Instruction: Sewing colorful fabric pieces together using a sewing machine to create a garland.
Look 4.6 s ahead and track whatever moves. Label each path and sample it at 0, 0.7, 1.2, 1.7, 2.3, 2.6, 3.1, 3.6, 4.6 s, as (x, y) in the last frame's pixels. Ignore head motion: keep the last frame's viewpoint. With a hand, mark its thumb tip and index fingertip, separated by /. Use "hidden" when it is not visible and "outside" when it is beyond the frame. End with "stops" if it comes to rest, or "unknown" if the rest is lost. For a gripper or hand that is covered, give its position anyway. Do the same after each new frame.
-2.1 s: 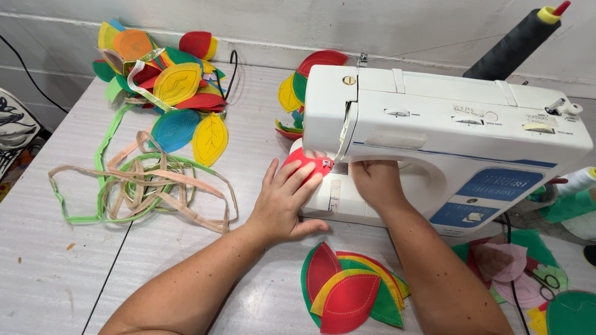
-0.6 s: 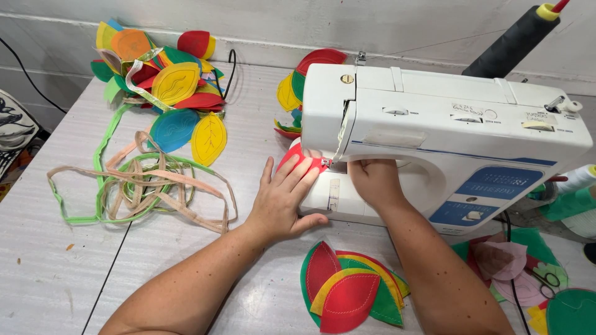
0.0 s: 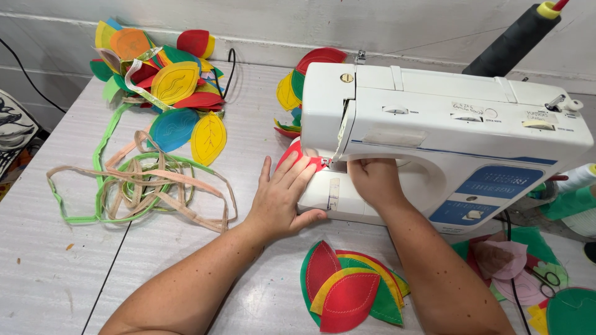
left hand: (329, 217)/(316, 166) (324, 209)/(314, 163) (323, 209)/(310, 162) (319, 207)/(311, 164) (317, 208)/(309, 164) (317, 208)/(309, 165) (320, 209)/(310, 163) (322, 207)/(311, 161) (331, 221)/(313, 181)
right hand: (356, 159)/(355, 174) (355, 161)/(352, 170) (344, 158)/(350, 165) outside (546, 122)/(552, 109) (561, 132)/(564, 113) (530, 131)/(537, 98) (350, 167)/(352, 176) (348, 165)/(337, 152)

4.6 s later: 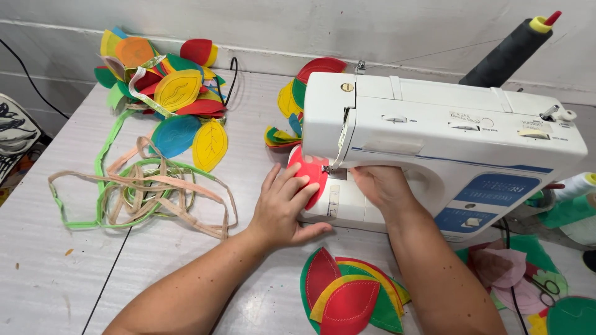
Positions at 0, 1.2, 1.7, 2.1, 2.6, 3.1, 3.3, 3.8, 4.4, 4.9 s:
left hand: (334, 229)/(316, 189) (321, 240)/(312, 177) (317, 238)/(312, 176) (315, 238)/(312, 175) (315, 238)/(312, 174) (316, 236)/(312, 174) (316, 236)/(312, 173) (316, 236)/(312, 172) (311, 246)/(313, 184) (312, 244)/(314, 184)
right hand: (351, 173)/(339, 160) (316, 235)/(308, 204) (311, 242)/(304, 205) stops

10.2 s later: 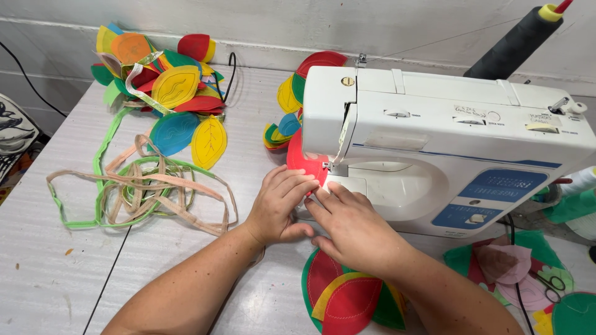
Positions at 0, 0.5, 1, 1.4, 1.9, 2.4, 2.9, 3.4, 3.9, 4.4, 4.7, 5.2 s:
right hand: (312, 240)/(308, 208) (314, 238)/(308, 202) (314, 237)/(309, 201) (316, 237)/(309, 201) (317, 237)/(310, 200) (318, 237)/(311, 200) (318, 236)/(310, 198) (317, 235)/(311, 199) (320, 231)/(315, 197) stops

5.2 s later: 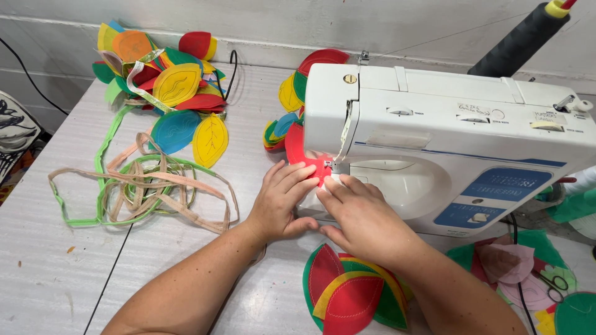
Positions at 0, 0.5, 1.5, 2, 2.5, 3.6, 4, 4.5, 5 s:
right hand: (323, 228)/(320, 197) (325, 231)/(325, 205) (331, 234)/(329, 202) (331, 231)/(330, 201) (341, 231)/(336, 201) (335, 233)/(350, 217) stops

